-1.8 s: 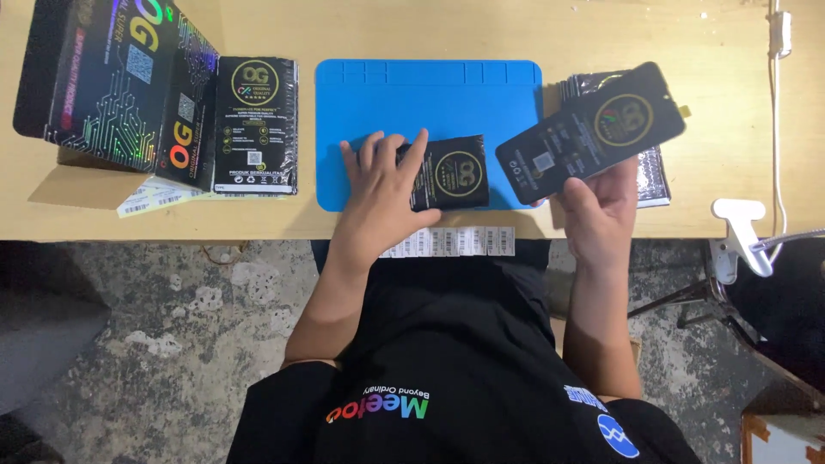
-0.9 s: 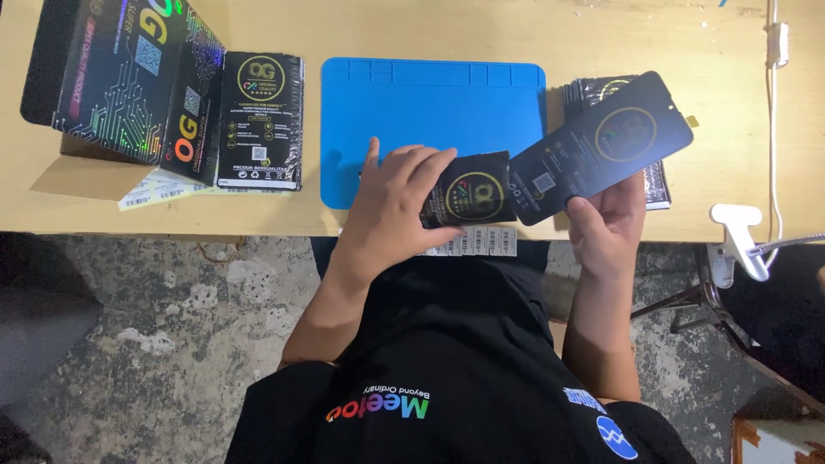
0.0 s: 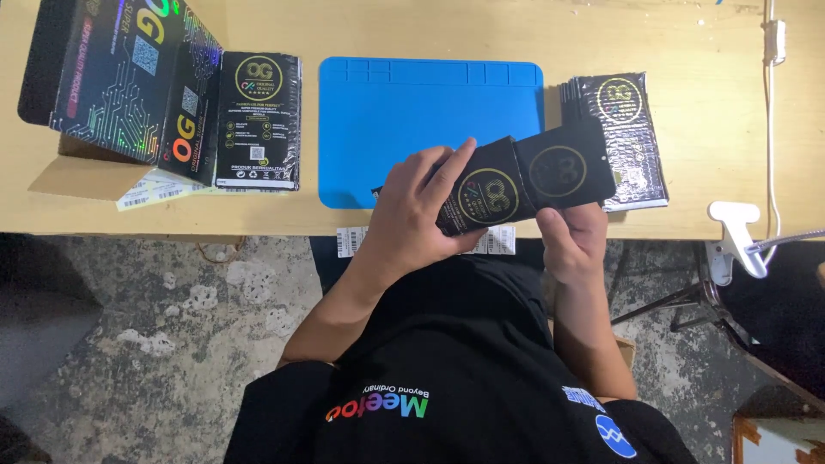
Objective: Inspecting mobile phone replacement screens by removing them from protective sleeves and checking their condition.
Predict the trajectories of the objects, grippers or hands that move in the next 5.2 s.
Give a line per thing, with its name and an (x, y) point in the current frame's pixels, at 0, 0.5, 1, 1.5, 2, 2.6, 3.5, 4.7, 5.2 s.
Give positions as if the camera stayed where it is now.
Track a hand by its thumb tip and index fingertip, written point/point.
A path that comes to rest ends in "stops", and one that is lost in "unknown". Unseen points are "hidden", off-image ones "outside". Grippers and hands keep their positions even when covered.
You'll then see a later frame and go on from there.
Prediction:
black OG bubble sleeve: (467, 192) (467, 194) (484, 173) (682, 143) (639, 150) (619, 150) (616, 145) (636, 140) (636, 140)
black OG bubble sleeve: (258, 121) (258, 121) (258, 121) (258, 121) (258, 121) (262, 133) (278, 150) (449, 196) (408, 159)
left hand: (484, 228)/(476, 140) (491, 233)/(467, 138) (485, 237)/(435, 121) (305, 189)/(304, 164) (280, 198)/(292, 163) (274, 201)/(281, 186) (250, 214)/(246, 216) (425, 225)/(408, 162) (394, 204)/(365, 120)
right hand: (549, 211)/(542, 174) (512, 231)/(536, 155) (468, 226)/(463, 205) (676, 173)/(706, 147) (644, 163)/(665, 137) (649, 156)/(646, 136) (629, 154)/(640, 126) (515, 208)/(505, 199) (619, 180)/(610, 195)

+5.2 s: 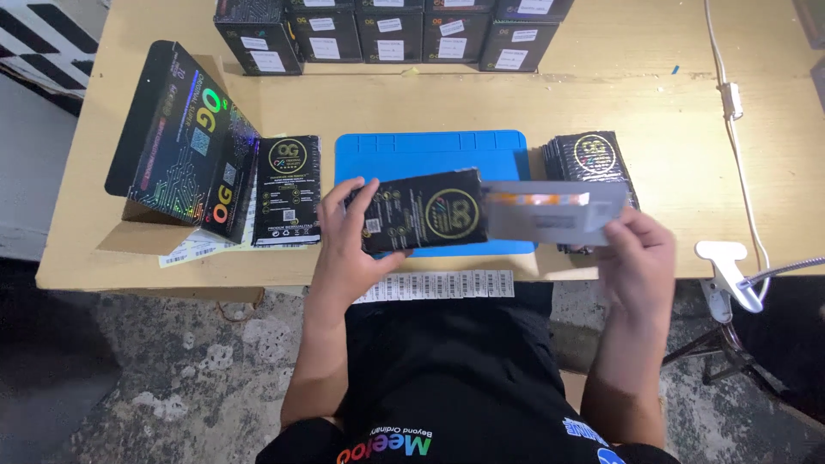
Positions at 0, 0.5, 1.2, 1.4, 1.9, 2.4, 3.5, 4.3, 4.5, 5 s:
black OG bubble sleeve: (415, 211) (386, 226) stops
phone replacement screen with printed film: (552, 211) (536, 264) (453, 179) (441, 178) (440, 187) (450, 191) (452, 188) (437, 185) stops
left hand: (405, 252)/(379, 182) (447, 254)/(465, 232) (436, 275)/(441, 176) (436, 283)/(431, 177) (448, 287)/(431, 177) (455, 302)/(437, 188) (436, 260)/(443, 179) (440, 255)/(437, 183) stops
right hand: (603, 223)/(597, 236) (593, 232)/(590, 248) (528, 316)/(488, 298) (501, 350)/(458, 289) (493, 338)/(454, 277) (491, 340)/(455, 281) (496, 339)/(463, 277) (482, 336)/(456, 279) stops

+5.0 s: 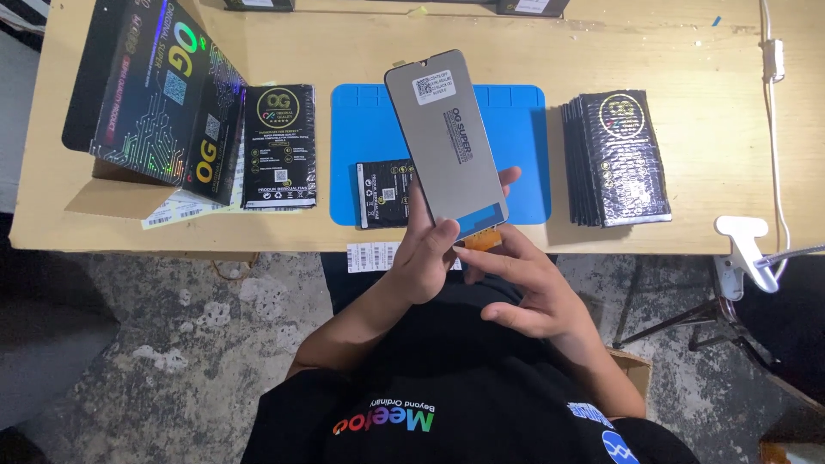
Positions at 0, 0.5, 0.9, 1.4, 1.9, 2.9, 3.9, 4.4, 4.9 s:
phone replacement screen with printed film: (446, 146) (447, 145) (447, 145) (445, 145) (448, 147) (432, 133) (496, 171) (495, 172) (504, 177)
left hand: (450, 227)/(443, 144) (449, 244)/(454, 145) (438, 261)/(457, 150) (453, 232)/(450, 144) (444, 220)/(446, 139) (430, 204)/(416, 122) (493, 266)/(481, 172) (491, 260)/(480, 170) (494, 257)/(490, 175)
right hand: (485, 313)/(463, 252) (485, 310)/(463, 252) (483, 310)/(462, 253) (480, 313)/(460, 252) (490, 311)/(464, 252) (485, 340)/(451, 315) (497, 299)/(496, 274) (494, 298)/(494, 274) (513, 295)/(500, 271)

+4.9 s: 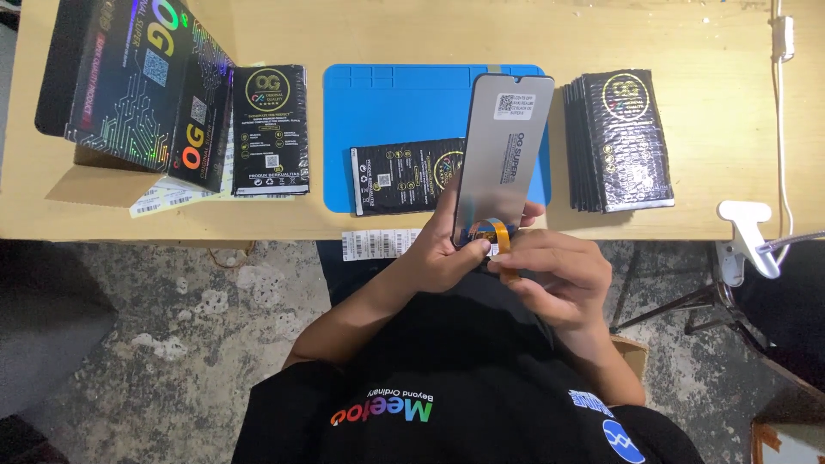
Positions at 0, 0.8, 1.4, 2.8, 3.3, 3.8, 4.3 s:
phone replacement screen with printed film: (503, 161) (440, 137) (439, 137) (441, 137) (443, 137) (447, 138) (483, 149)
left hand: (492, 245)/(488, 160) (455, 197)/(425, 130) (462, 204)/(432, 135) (464, 208)/(436, 140) (470, 213)/(438, 149) (470, 219)/(443, 140) (475, 225)/(465, 148)
right hand: (512, 284)/(498, 259) (459, 239)/(452, 244) (464, 235)/(457, 245) (472, 234)/(464, 248) (473, 236)/(464, 246) (473, 242)/(461, 250) (509, 238)/(525, 149)

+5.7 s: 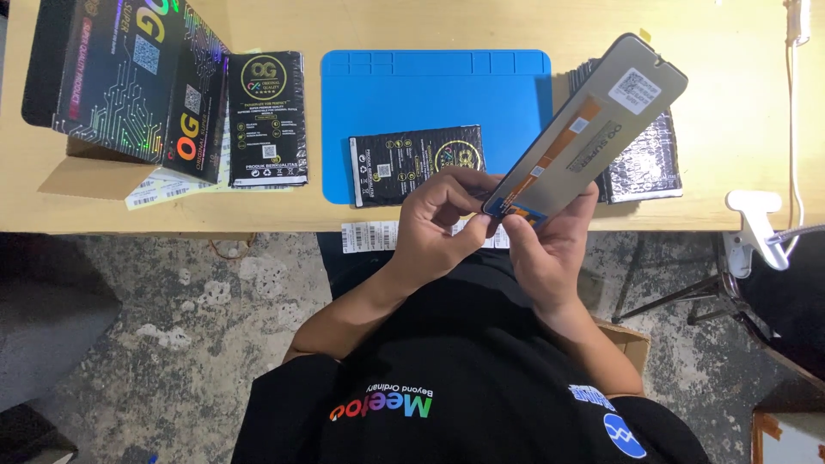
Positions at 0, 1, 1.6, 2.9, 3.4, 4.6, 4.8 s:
phone replacement screen with printed film: (583, 135) (534, 133) (498, 165) (516, 162) (514, 160) (497, 158) (492, 161)
left hand: (493, 218)/(487, 212) (508, 230)/(506, 188) (514, 259)/(520, 261) (463, 216)/(465, 215) (457, 203)/(455, 208) (461, 216)/(460, 219) (452, 204)/(453, 210)
right hand: (510, 217)/(559, 175) (515, 220)/(523, 160) (510, 259)/(474, 179) (488, 239)/(518, 158) (485, 231)/(522, 156) (481, 244)/(501, 160) (481, 246)/(497, 159)

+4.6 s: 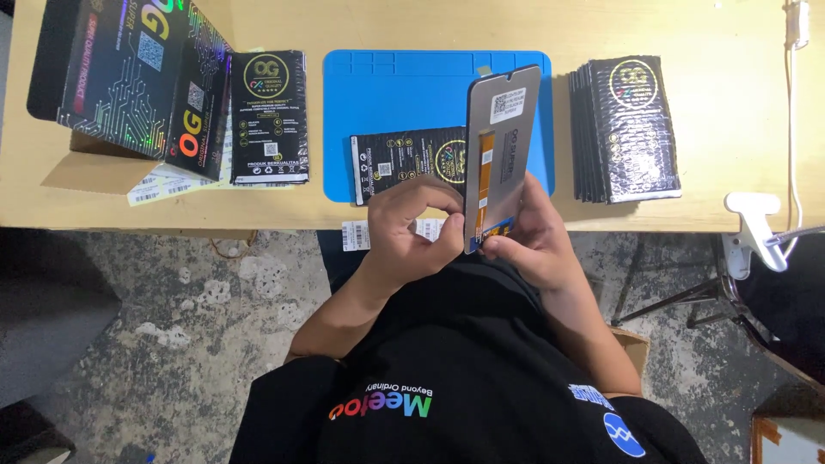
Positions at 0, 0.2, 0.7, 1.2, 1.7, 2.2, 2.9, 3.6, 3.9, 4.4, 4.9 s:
phone replacement screen with printed film: (500, 157) (495, 160) (460, 211) (523, 150) (514, 135) (537, 178) (524, 187) (548, 181) (541, 184) (542, 172) (513, 157)
left hand: (464, 213)/(463, 217) (455, 202)/(456, 208) (411, 201)/(414, 193) (452, 200)/(459, 172) (484, 217)/(498, 209) (476, 217)/(479, 205) (463, 205)/(460, 192) (496, 242)/(509, 210) (487, 237)/(491, 195) (480, 217)/(487, 179) (446, 210)/(448, 163)
right hand: (483, 242)/(503, 160) (483, 244)/(499, 158) (472, 274)/(460, 224) (497, 237)/(520, 178) (492, 223)/(506, 174) (547, 212)/(592, 134) (608, 185)/(613, 167) (633, 150)/(637, 144) (631, 154)/(629, 150) (560, 166)/(559, 172) (572, 233)/(573, 232)

